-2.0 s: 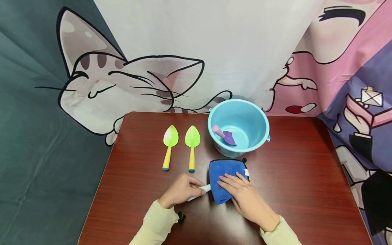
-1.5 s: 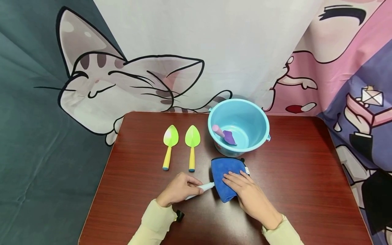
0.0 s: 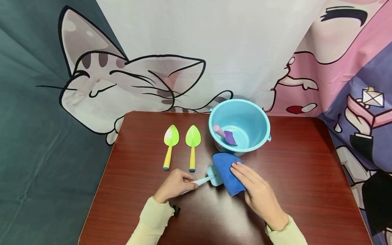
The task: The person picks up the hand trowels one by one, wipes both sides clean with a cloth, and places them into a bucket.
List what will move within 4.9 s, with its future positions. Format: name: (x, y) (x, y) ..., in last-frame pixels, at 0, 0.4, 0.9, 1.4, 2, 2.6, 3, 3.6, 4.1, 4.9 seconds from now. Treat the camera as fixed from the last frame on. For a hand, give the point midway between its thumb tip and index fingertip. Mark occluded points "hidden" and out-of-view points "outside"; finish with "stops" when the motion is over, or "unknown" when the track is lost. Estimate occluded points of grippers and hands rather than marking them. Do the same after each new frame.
blue cloth: (232, 173) (224, 177) (224, 178) (226, 178) (228, 177) (232, 174) (240, 172) (243, 173) (241, 173) (238, 173)
left hand: (197, 186) (202, 186) (204, 185) (204, 187) (204, 187) (201, 188) (197, 187) (195, 188) (195, 191) (200, 194)
right hand: (240, 177) (227, 182) (222, 186) (223, 187) (226, 185) (237, 180) (249, 176) (252, 175) (250, 176) (247, 176)

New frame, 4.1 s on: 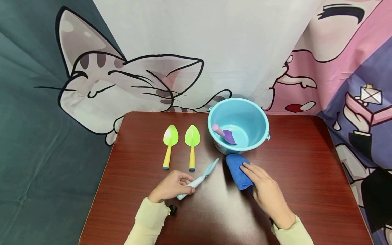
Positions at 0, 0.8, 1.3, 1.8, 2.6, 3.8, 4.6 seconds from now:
blue cloth: (240, 172) (237, 172) (234, 172) (224, 173) (223, 175) (235, 171) (222, 174)
light blue trowel: (200, 179) (205, 180) (205, 179) (207, 180) (207, 183) (204, 179) (207, 181)
left hand: (194, 190) (200, 194) (200, 191) (203, 189) (205, 190) (197, 189) (203, 189)
right hand: (250, 174) (246, 174) (243, 174) (233, 177) (226, 184) (243, 173) (227, 181)

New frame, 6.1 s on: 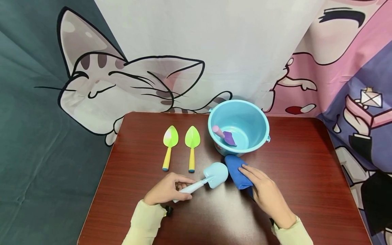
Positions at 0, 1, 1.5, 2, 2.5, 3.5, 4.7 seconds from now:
light blue trowel: (202, 182) (195, 153) (214, 141) (227, 137) (238, 139) (236, 142) (229, 140)
left hand: (193, 192) (186, 162) (208, 146) (218, 142) (232, 138) (232, 138) (173, 134)

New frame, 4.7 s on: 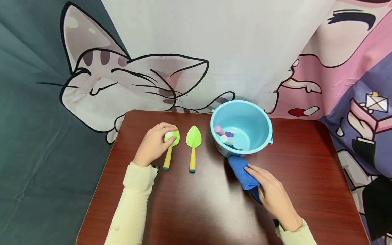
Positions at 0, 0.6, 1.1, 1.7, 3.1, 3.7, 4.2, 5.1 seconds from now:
blue cloth: (244, 174) (244, 174) (244, 174) (245, 174) (246, 174) (243, 174) (240, 174) (226, 177)
green trowel with yellow handle: (170, 147) (170, 147) (170, 147) (172, 147) (171, 145) (184, 158) (195, 174) (210, 180)
left hand: (175, 134) (160, 150) (165, 153) (167, 154) (167, 153) (178, 167) (187, 182) (202, 187)

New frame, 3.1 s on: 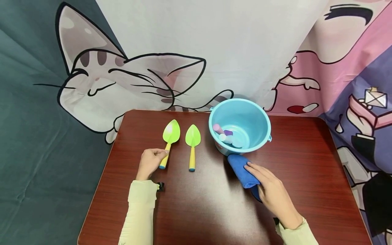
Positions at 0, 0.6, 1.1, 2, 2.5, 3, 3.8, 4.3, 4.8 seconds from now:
blue cloth: (244, 173) (242, 173) (239, 173) (224, 176) (225, 177) (227, 177) (234, 172) (239, 171) (228, 173)
green trowel with yellow handle: (168, 144) (182, 158) (193, 173) (208, 179) (204, 182) (205, 182) (205, 179) (204, 179) (210, 179)
left hand: (166, 152) (177, 166) (186, 181) (201, 186) (203, 187) (203, 188) (195, 186) (195, 186) (201, 186)
right hand: (254, 174) (252, 174) (250, 175) (230, 182) (221, 187) (222, 187) (243, 178) (249, 172) (233, 178)

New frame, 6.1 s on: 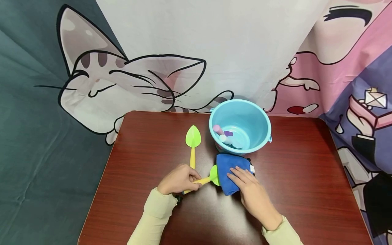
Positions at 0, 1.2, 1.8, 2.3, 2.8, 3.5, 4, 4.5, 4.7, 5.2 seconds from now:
blue cloth: (233, 174) (246, 173) (243, 172) (234, 172) (224, 173) (221, 176) (229, 172) (238, 173) (234, 172) (221, 173)
green trowel with yellow handle: (208, 180) (204, 175) (203, 174) (206, 178) (209, 177) (205, 179) (207, 176) (201, 174) (202, 175) (205, 176)
left hand: (200, 186) (191, 181) (194, 183) (196, 184) (201, 183) (201, 184) (198, 182) (191, 181) (192, 181) (197, 182)
right hand: (235, 181) (255, 173) (253, 173) (244, 173) (231, 178) (223, 185) (234, 179) (245, 174) (243, 174) (228, 179)

